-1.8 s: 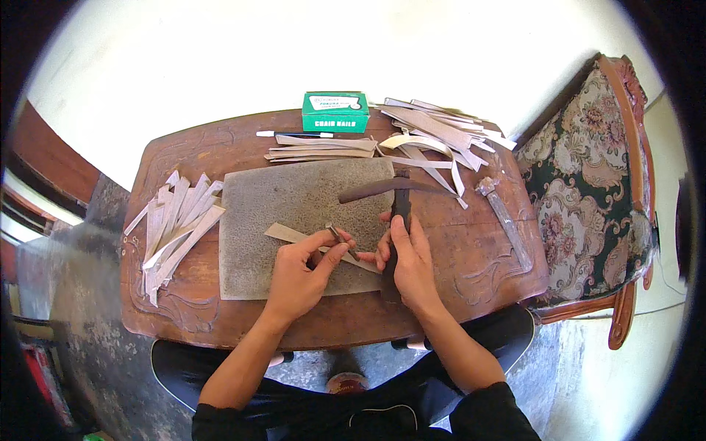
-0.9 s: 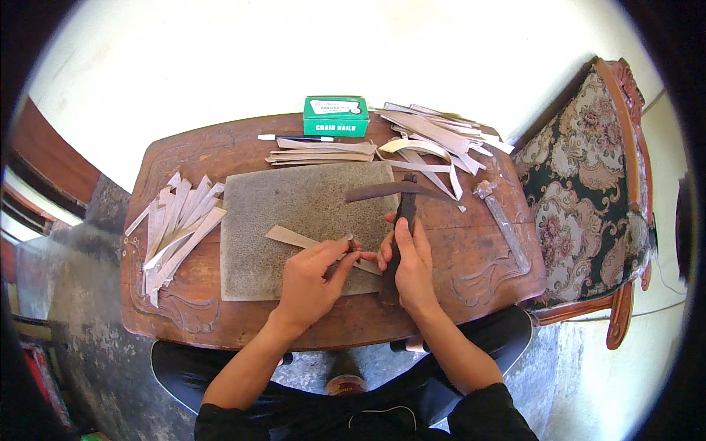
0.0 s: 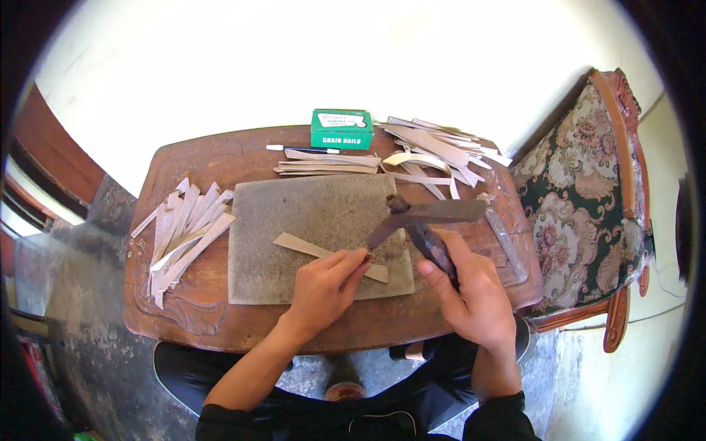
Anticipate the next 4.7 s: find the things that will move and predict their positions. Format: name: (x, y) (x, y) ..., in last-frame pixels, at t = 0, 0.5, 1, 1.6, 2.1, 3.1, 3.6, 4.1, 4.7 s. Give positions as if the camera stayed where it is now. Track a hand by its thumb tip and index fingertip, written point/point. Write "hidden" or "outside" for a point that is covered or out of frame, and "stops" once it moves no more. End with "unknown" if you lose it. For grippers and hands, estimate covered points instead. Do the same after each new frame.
dark hammer with curved head: (421, 234) (434, 239) (414, 246) (415, 242) (408, 223) (403, 225) (452, 223) (433, 244) (432, 244)
right hand: (421, 265)/(431, 240) (426, 273)/(440, 239) (412, 281)/(425, 251) (414, 273)/(426, 246) (407, 224)/(389, 225) (400, 226)/(385, 226) (445, 247)/(446, 231) (430, 278)/(438, 245) (429, 278)/(437, 248)

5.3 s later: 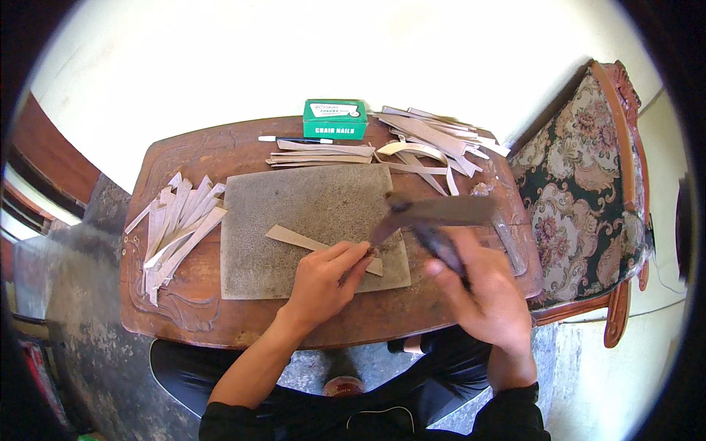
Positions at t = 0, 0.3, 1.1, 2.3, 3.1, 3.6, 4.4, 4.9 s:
dark hammer with curved head: (427, 232) (422, 236) (404, 217) (438, 208) (430, 236) (441, 235) (446, 207) (414, 219)
thin metal hole punch: (367, 251) (368, 251) (352, 241) (369, 251) (373, 252) (373, 252) (368, 250) (352, 245)
left hand: (365, 261)/(369, 249) (364, 260)/(367, 250) (355, 250)/(356, 244) (366, 262)/(369, 251) (368, 264)/(371, 250) (370, 265)/(371, 252) (364, 260)/(367, 250) (353, 253)/(354, 244)
right hand: (432, 265)/(440, 228) (427, 268)/(433, 229) (406, 221)/(384, 225) (432, 219)/(415, 219) (432, 276)/(448, 238) (431, 274)/(443, 237) (430, 230)/(422, 223) (414, 226)/(392, 225)

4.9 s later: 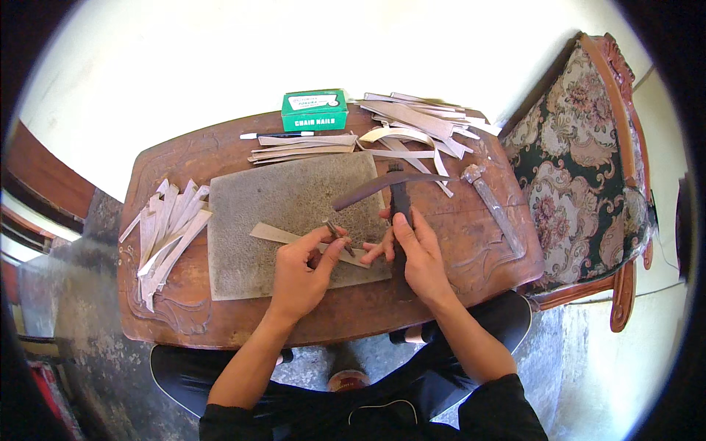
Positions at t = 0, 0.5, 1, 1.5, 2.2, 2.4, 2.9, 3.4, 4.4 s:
dark hammer with curved head: (400, 206) (400, 208) (400, 207) (445, 202) (434, 225) (420, 227) (434, 225) (426, 230) (339, 191)
thin metal hole punch: (339, 237) (345, 240) (349, 240) (367, 241) (367, 242) (367, 244) (365, 241) (368, 242) (328, 273)
left hand: (340, 245)/(340, 236) (345, 248)/(347, 240) (352, 251)/(353, 242) (362, 254)/(363, 240) (361, 255)/(363, 242) (362, 256)/(363, 243) (361, 256)/(363, 243) (361, 256)/(364, 244) (314, 281)/(324, 269)
right hand: (399, 213)/(378, 214) (401, 211)/(378, 214) (402, 208)/(380, 213) (436, 230)/(434, 220) (424, 264)/(437, 227) (422, 263)/(434, 227) (422, 266)/(436, 231) (419, 263)/(431, 228) (343, 207)/(351, 183)

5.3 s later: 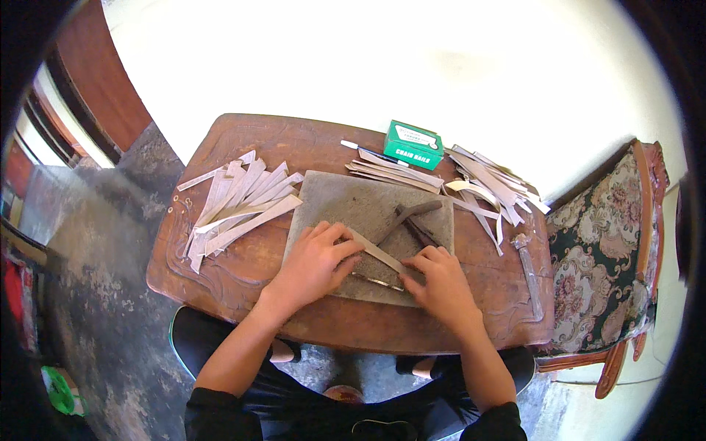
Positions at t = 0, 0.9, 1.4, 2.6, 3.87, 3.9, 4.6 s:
tan strip with flared ends: (374, 250) (317, 241) (246, 214) hidden hidden hidden hidden
tan strip with flared ends: hidden hidden hidden (401, 169) (396, 218) (395, 227) (387, 259)
left hand: (354, 263)/(363, 247) (282, 256)/(285, 234) (227, 243)/(222, 226) (370, 169)/(369, 163) (365, 214)/(373, 200) (364, 222)/(372, 209) (347, 255)/(358, 247)
right hand: (404, 279)/(407, 265) (365, 251)/(355, 234) (287, 211)/(278, 201) (430, 183)/(428, 178) (416, 242)/(412, 231) (415, 250)/(412, 239) (409, 283)/(402, 271)

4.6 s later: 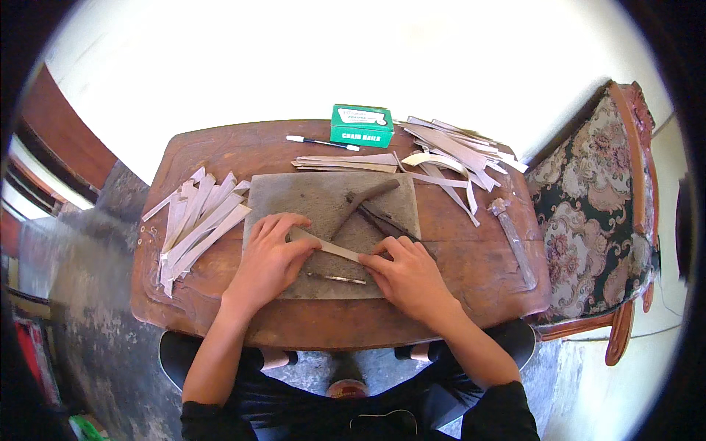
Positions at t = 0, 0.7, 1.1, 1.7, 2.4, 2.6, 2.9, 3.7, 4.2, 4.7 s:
dark hammer with curved head: (376, 215) (376, 215) (376, 215) (376, 215) (376, 215) (376, 215) (376, 215) (377, 215) (389, 187) (325, 184)
thin metal hole punch: (336, 278) (342, 280) (281, 219) (283, 217) (286, 218) (289, 216) (293, 215) stops
left hand: (305, 255)/(313, 245) (333, 287)/(336, 276) (286, 230)/(280, 228) (289, 226)/(281, 224) (290, 227)/(282, 224) (294, 228)/(285, 223) (299, 229)/(290, 222) (303, 227)/(295, 220) (302, 227)/(294, 219) (303, 230)/(298, 213)
right hand: (375, 272)/(365, 261) (371, 269)/(365, 255) (369, 273)/(361, 264) (369, 276)/(361, 266) (369, 276)/(362, 266) (371, 276)/(362, 266) (383, 255)/(382, 234) (391, 237)/(401, 220) (385, 228)/(384, 214) (348, 230)/(351, 178)

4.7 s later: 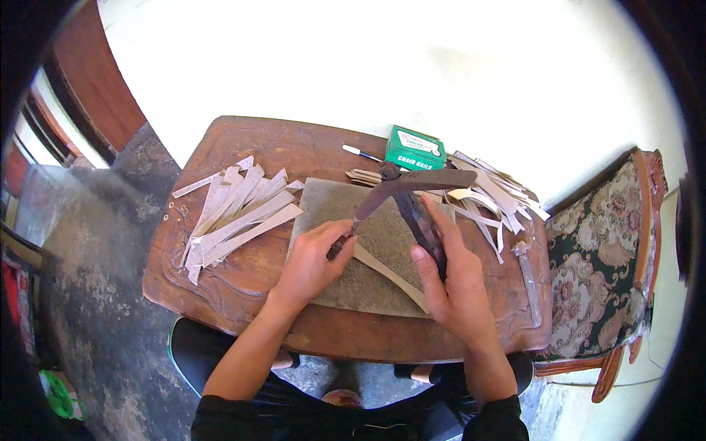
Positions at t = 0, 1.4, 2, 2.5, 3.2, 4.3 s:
dark hammer with curved head: (411, 208) (406, 215) (414, 211) (425, 219) (410, 227) (421, 220)
tan strip with flared ends: (390, 275) (390, 275) (390, 275) (390, 275) (379, 265) (394, 278)
left hand: (353, 242)/(351, 225) (353, 246)/(352, 230) (354, 242)/(351, 228) (350, 238)/(345, 230) (347, 235)/(340, 233) (358, 245)/(356, 230)
right hand: (414, 252)/(424, 205) (418, 254)/(425, 200) (418, 254)/(425, 200) (417, 244)/(405, 230) (404, 245)/(393, 234) (426, 259)/(428, 232)

